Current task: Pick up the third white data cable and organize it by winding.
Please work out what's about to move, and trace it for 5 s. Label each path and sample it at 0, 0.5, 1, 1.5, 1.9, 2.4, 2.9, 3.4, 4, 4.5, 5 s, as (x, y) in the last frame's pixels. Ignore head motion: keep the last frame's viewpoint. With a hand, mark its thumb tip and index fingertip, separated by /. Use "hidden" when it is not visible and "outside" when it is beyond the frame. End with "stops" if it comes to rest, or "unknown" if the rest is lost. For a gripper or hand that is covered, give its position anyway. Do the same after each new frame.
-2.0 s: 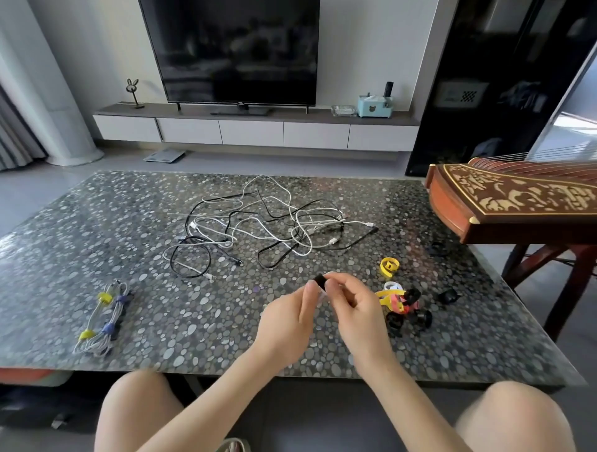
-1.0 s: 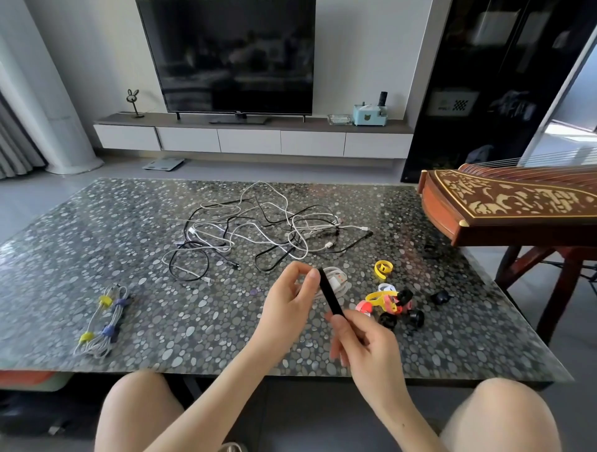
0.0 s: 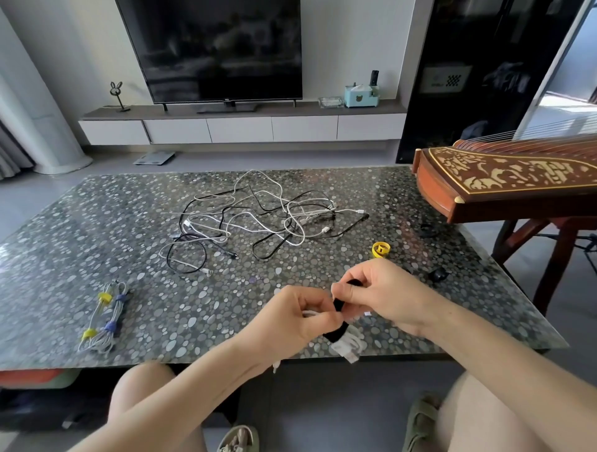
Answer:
white data cable: (334, 334) (320, 299) (321, 281) (286, 314) (296, 328) (303, 329) (328, 249) (350, 287) (351, 300) (268, 352) (285, 362)
black velcro strap: (339, 312) (327, 280) (310, 271) (305, 269) (313, 285) (315, 286) (319, 253) (340, 285) (333, 297) (312, 309) (321, 340)
left hand: (340, 314)/(336, 334) (324, 283)/(316, 305) (308, 266)/(306, 278) (305, 271)/(310, 285) (313, 284)/(308, 296) (319, 280)/(320, 285) (322, 247)/(315, 257) (342, 280)/(325, 283) (334, 285)/(333, 303) (307, 311)/(296, 325) (317, 336)/(320, 343)
right hand: (325, 290)/(327, 301) (317, 258)/(324, 274) (292, 244)/(304, 249) (297, 249)/(305, 253) (310, 287)/(315, 289) (326, 293)/(320, 279) (351, 245)/(323, 297) (341, 245)/(337, 296) (313, 278)/(331, 295) (287, 280)/(304, 291) (308, 322)/(333, 332)

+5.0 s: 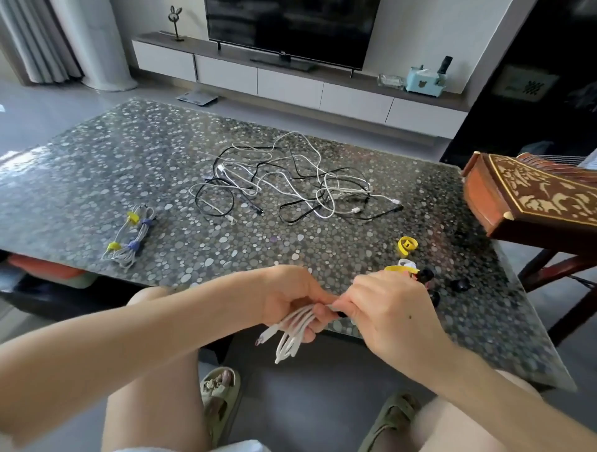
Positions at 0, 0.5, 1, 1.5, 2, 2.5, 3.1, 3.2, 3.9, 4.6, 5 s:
white data cable: (300, 323) (310, 316) (346, 268) (325, 252) (369, 256) (379, 270) (331, 253) (330, 258) (330, 272) (334, 271) (330, 263)
black velcro strap: (341, 313) (355, 314) (337, 292) (325, 277) (363, 285) (368, 303) (307, 289) (304, 293) (301, 300) (301, 294) (309, 289)
black velcro strap: (434, 298) (434, 298) (434, 298) (434, 298) (446, 291) (422, 263) (382, 278) (368, 277) (367, 274) (367, 274) (362, 265)
left hand: (335, 308)/(341, 315) (341, 300)/(347, 323) (365, 277)/(367, 274) (347, 246)/(337, 247) (385, 267)/(380, 261) (411, 284)/(396, 282) (352, 278)/(337, 272) (350, 286)/(341, 283) (337, 235)/(356, 283) (352, 250)/(348, 239) (343, 237)/(352, 247)
right hand: (335, 292)/(355, 309) (336, 312)/(350, 305) (343, 291)/(336, 308) (438, 298)/(436, 296) (438, 296)/(442, 290) (414, 268)/(403, 270) (374, 283)/(354, 273) (353, 284)/(351, 281) (347, 257)/(358, 269) (343, 252)/(343, 257) (350, 269)/(333, 250)

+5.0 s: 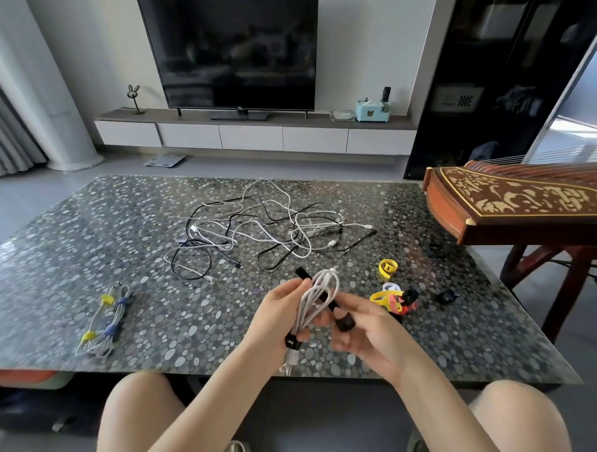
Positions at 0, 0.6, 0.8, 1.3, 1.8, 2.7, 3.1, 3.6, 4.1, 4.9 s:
white data cable: (309, 309) (321, 301) (328, 320) (333, 312) (337, 308) (340, 323) (350, 283) (359, 283) (367, 279) (371, 272)
black velcro strap: (293, 342) (303, 338) (313, 345) (314, 336) (314, 337) (313, 338) hidden hidden hidden hidden
black velcro strap: (336, 309) (335, 301) (329, 287) (350, 284) (349, 296) (360, 310) (352, 289) (362, 298) (368, 300) (373, 295)
left hand: (317, 281)/(327, 290) (320, 274)/(332, 281) (332, 288)/(345, 294) (340, 284)/(341, 290) (338, 283)/(342, 283) (356, 299)/(353, 317) (344, 290)/(345, 296) (350, 296)/(352, 293) (358, 300)/(353, 293) (353, 265)/(351, 278)
right hand: (330, 311)/(310, 296) (334, 314)/(329, 325) (329, 283)/(334, 292) (345, 280)/(339, 282) (344, 278)/(339, 256) (345, 288)/(344, 290) (369, 282)/(368, 287) (379, 315)/(369, 309) (381, 316)/(361, 314) (393, 316)/(366, 314)

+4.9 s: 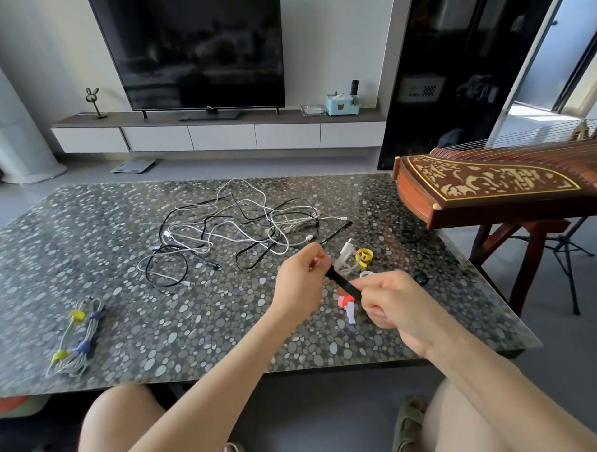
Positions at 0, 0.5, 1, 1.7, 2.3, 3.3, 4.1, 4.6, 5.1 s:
white data cable: (343, 262) (337, 294) (358, 270) (340, 296) (338, 301) (320, 326) (352, 270) (365, 335) (323, 307)
black velcro strap: hidden (319, 318) (320, 316) (321, 313) (309, 306) (303, 341) hidden hidden hidden
black velcro strap: (343, 283) (362, 288) (350, 275) (353, 281) (355, 296) (341, 311) (336, 273) (345, 328) (336, 337)
left hand: (326, 256)/(325, 270) (340, 275)/(343, 280) (344, 272)/(342, 282) (348, 280)/(356, 293) (342, 294)/(341, 302) (327, 318)/(329, 328) (331, 268)/(321, 280) (342, 321)/(321, 322) (327, 329)/(320, 339)
right hand: (365, 302)/(340, 303) (380, 306)/(362, 312) (350, 278)/(353, 298) (357, 283)/(357, 298) (364, 305)/(358, 299) (362, 310)/(347, 324) (352, 297)/(348, 323) (324, 308)/(332, 324) (313, 355)/(336, 342)

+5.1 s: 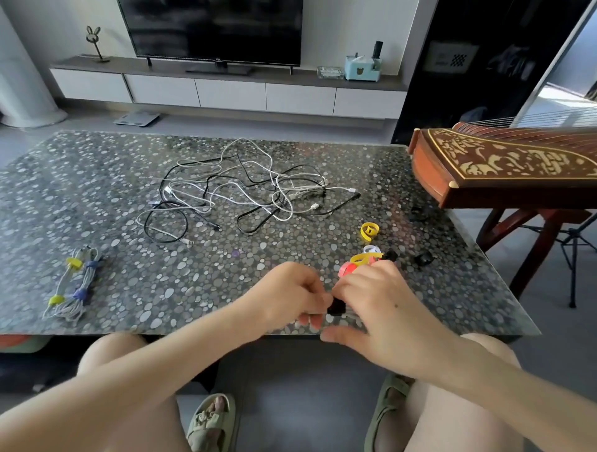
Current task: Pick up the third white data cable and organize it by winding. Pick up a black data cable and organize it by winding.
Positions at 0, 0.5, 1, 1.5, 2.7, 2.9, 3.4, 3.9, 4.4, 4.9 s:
white data cable: (323, 271) (290, 250) (158, 253) (88, 300) (90, 269) stops
black velcro strap: hidden (286, 237) (174, 239) hidden (101, 289) stops
black velcro strap: (337, 307) (316, 268) (203, 265) hidden (105, 265) stops
black data cable: (257, 219) (257, 219) (257, 219) (257, 219) (269, 217) (265, 218) (267, 72) (266, 33) (275, 103) (283, 48)
left hand: (327, 298)/(320, 307) (258, 227)/(258, 232) (195, 243)/(205, 256) (108, 268)/(91, 263) (261, 222)/(258, 221) (269, 204)/(265, 220) (243, 121)/(246, 109) (237, 37)/(262, 88) (260, 44)/(256, 96) (247, 87)/(272, 90)
right hand: (311, 323)/(335, 312) (296, 264)/(298, 278) (212, 275)/(216, 271) (238, 291)/(236, 298) (293, 267)/(296, 266) (285, 253)/(295, 226) (291, 60)/(290, 73) (294, 42)/(295, 61) (289, 76)/(289, 86) (302, 19)/(289, 28)

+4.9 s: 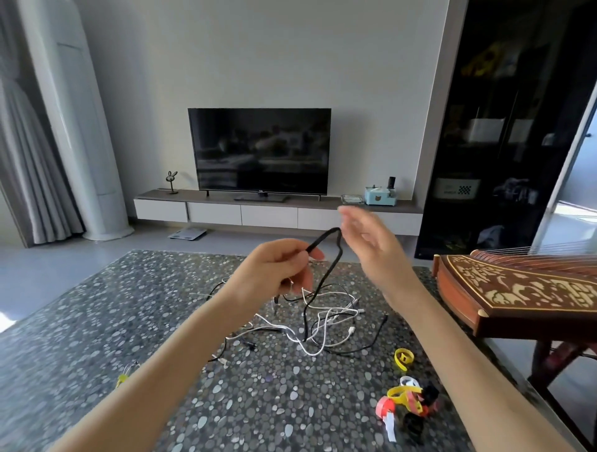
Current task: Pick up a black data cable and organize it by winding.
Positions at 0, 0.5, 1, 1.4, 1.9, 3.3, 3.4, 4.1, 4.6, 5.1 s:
black data cable: (328, 235) (298, 243) (301, 263) (301, 255) (310, 260) (238, 291) (244, 273) (276, 255) (284, 273) (267, 260)
left hand: (302, 255)/(320, 259) (284, 252)/(292, 281) (285, 240)/(308, 255) (298, 235)/(318, 245) (308, 261)/(326, 268) (232, 214)/(236, 232) (244, 234)/(250, 251) (276, 257)/(280, 274) (289, 263)/(300, 274) (256, 208)/(267, 224)
right hand: (341, 219)/(331, 220) (297, 245)/(293, 254) (294, 243)/(301, 253) (301, 244)/(309, 229) (316, 244)/(324, 235) (278, 287)/(276, 296) (269, 266)/(268, 269) (289, 243)/(288, 247) (298, 241)/(302, 234) (297, 285)/(272, 302)

